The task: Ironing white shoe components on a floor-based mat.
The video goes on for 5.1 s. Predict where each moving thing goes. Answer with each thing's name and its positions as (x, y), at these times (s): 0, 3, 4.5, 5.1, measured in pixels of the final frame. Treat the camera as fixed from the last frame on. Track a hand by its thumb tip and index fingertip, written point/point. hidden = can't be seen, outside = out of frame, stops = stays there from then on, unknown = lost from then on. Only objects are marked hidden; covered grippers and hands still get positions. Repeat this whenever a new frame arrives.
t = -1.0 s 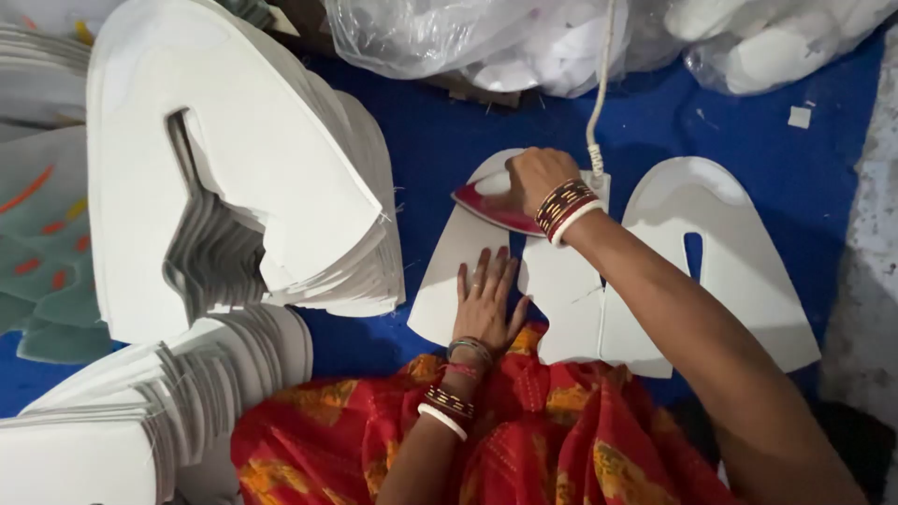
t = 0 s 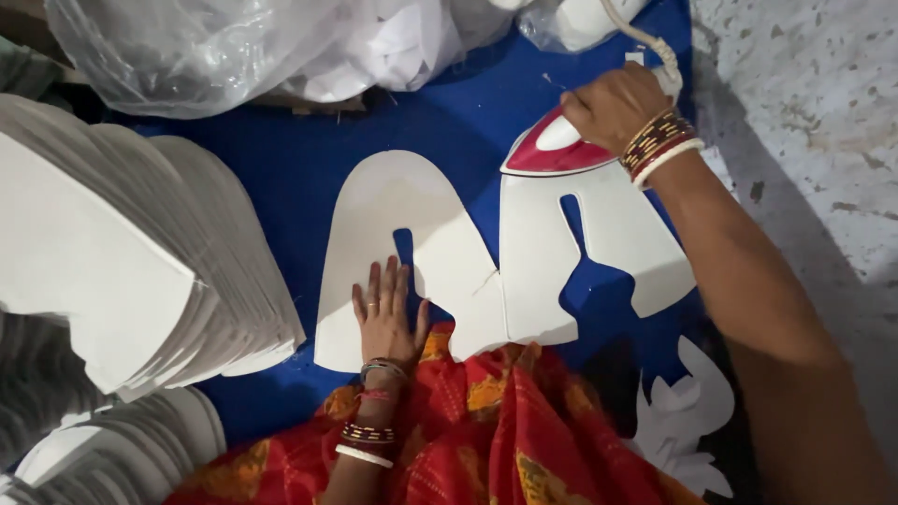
white U-shaped shoe upper: hidden outside (413, 251) (412, 258)
small white crescent toe strip: hidden hidden (697, 378) (486, 241)
left hand: (425, 303)/(404, 264) outside (391, 347)/(333, 311) (386, 288)/(376, 260)

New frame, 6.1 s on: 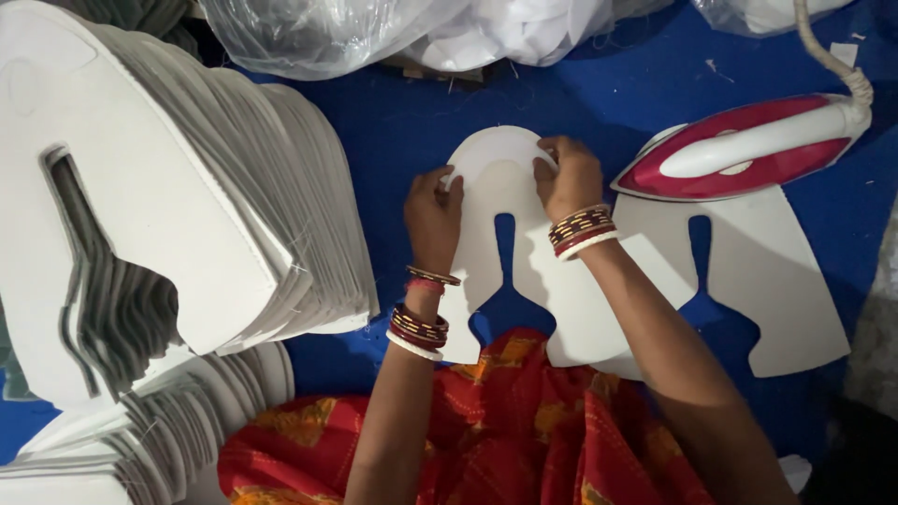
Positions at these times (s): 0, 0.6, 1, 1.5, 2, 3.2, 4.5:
red and white electric iron: (741, 149) (741, 149) (727, 156) (732, 129) (727, 139) (761, 133) (744, 164)
left hand: (460, 179)/(452, 167) (456, 180)/(452, 168) (526, 247)/(514, 215) (649, 336)/(660, 285) stops
right hand: (538, 161)/(544, 143) (537, 173)/(542, 147) (705, 133)/(714, 128) (729, 74)/(763, 109) (698, 94)/(725, 123) (774, 77)/(791, 113) (715, 119)/(732, 149)

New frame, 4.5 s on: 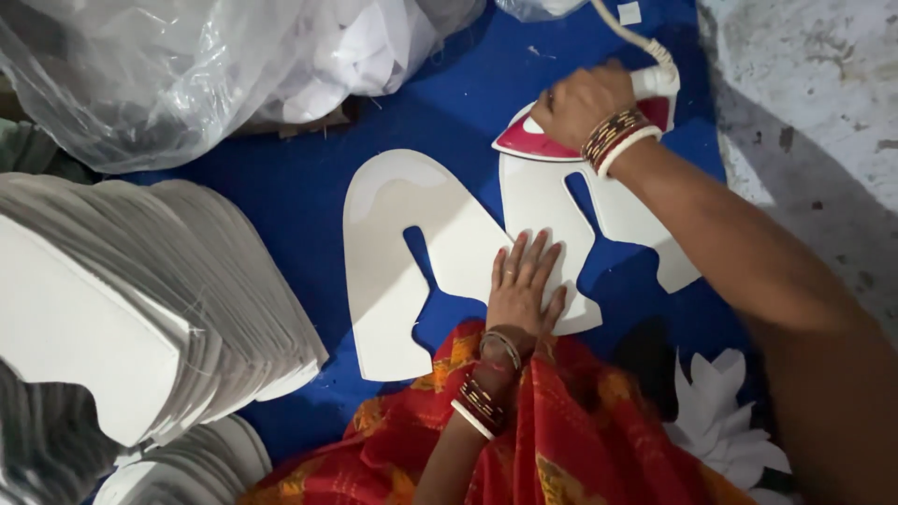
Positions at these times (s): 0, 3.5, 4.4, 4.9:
red and white electric iron: (586, 121) (388, 188) stops
white U-shaped shoe upper: hidden outside outside (597, 204)
left hand: (565, 289)/(560, 242) outside outside (513, 347)/(430, 252)

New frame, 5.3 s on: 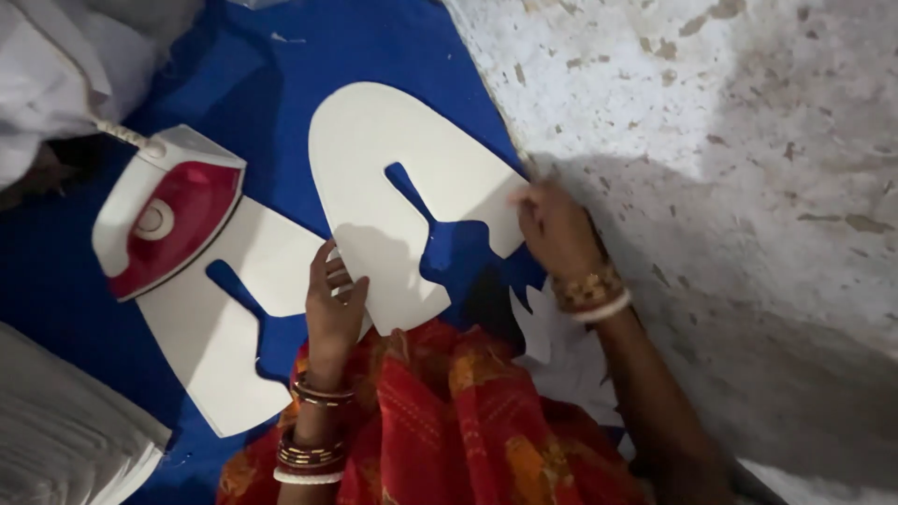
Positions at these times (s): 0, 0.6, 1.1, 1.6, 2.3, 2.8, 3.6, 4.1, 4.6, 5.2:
red and white electric iron: (168, 213) (168, 213) (168, 213) (168, 213) (168, 213) (168, 213) (168, 213) (153, 227) (164, 190) (194, 227)
small white crescent toe strip: hidden (546, 299) (436, 278) (389, 174) (341, 106) (337, 103) (352, 110) stops
left hand: (368, 280)/(332, 240) (363, 292)/(349, 262) (417, 271)/(414, 247) (324, 202)/(324, 198) (325, 151)/(318, 138) (317, 151)/(310, 137) (314, 246)/(297, 217) (239, 347)/(183, 332) (237, 351)/(184, 335) (242, 352)/(191, 335)
right hand: (523, 215)/(518, 195) (548, 303)/(551, 288) (428, 270)/(419, 253) (410, 177)/(410, 173) (361, 94)/(357, 88) (352, 94)/(349, 80) (332, 173)/(326, 123) (125, 232)/(91, 202) (74, 238)/(121, 182) (115, 283)/(144, 228)

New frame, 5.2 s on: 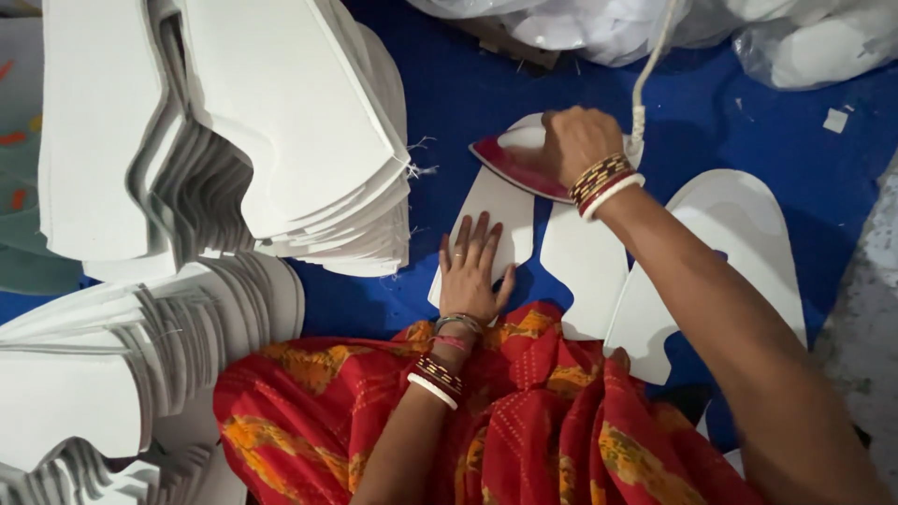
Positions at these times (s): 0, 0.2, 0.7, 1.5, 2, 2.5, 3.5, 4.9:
red and white electric iron: (550, 157) (558, 143) (590, 134) (602, 152) (568, 147) (595, 144) (747, 204) (721, 198)
left hand: (510, 268)/(496, 224) (509, 268)/(497, 224) (511, 269)/(497, 225) (511, 269)/(497, 226) (511, 268)/(497, 225) (513, 270)/(499, 226) (513, 269)/(503, 225) (74, 125)/(2, 100)
right hand: (507, 151)/(555, 135) (514, 132)/(561, 123) (553, 109)/(601, 113) (571, 114)/(617, 126) (542, 118)/(572, 127) (555, 119)/(605, 121) (788, 168)/(792, 188) (723, 146)/(714, 130)

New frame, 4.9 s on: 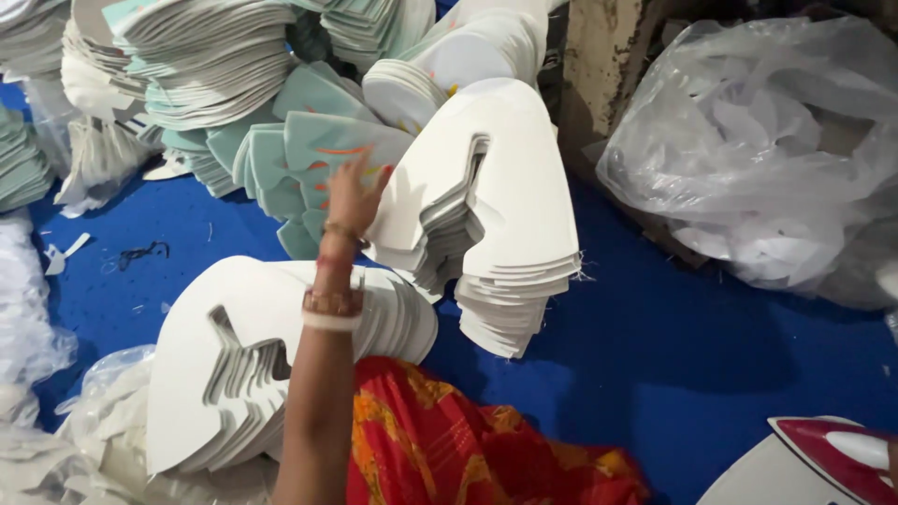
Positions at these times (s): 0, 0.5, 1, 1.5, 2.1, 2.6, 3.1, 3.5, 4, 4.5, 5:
red and white electric iron: (845, 457) (824, 428) (896, 481) stops
white U-shaped shoe upper: (224, 351) (236, 334) (366, 273) (643, 401) (628, 387) (635, 396) stops
small white crescent toe strip: hidden hidden hidden hidden outside outside (710, 365) (687, 322) stops
left hand: (388, 177)/(367, 155) (337, 308)/(305, 274) outside (585, 435)/(598, 380) (556, 420)/(543, 363) (664, 481)/(672, 435) (652, 361)/(651, 359) (653, 322)/(656, 305) (656, 318)/(673, 310) (646, 333)/(669, 310) (671, 364)/(670, 318)
right hand: (845, 391)/(840, 376) (735, 341)/(713, 331) outside/(715, 403) (708, 473)/(748, 441) outside outside (728, 387)/(734, 391) (707, 351)/(715, 342) (719, 352)/(714, 332) (695, 365)/(713, 334) (674, 364)/(702, 328)

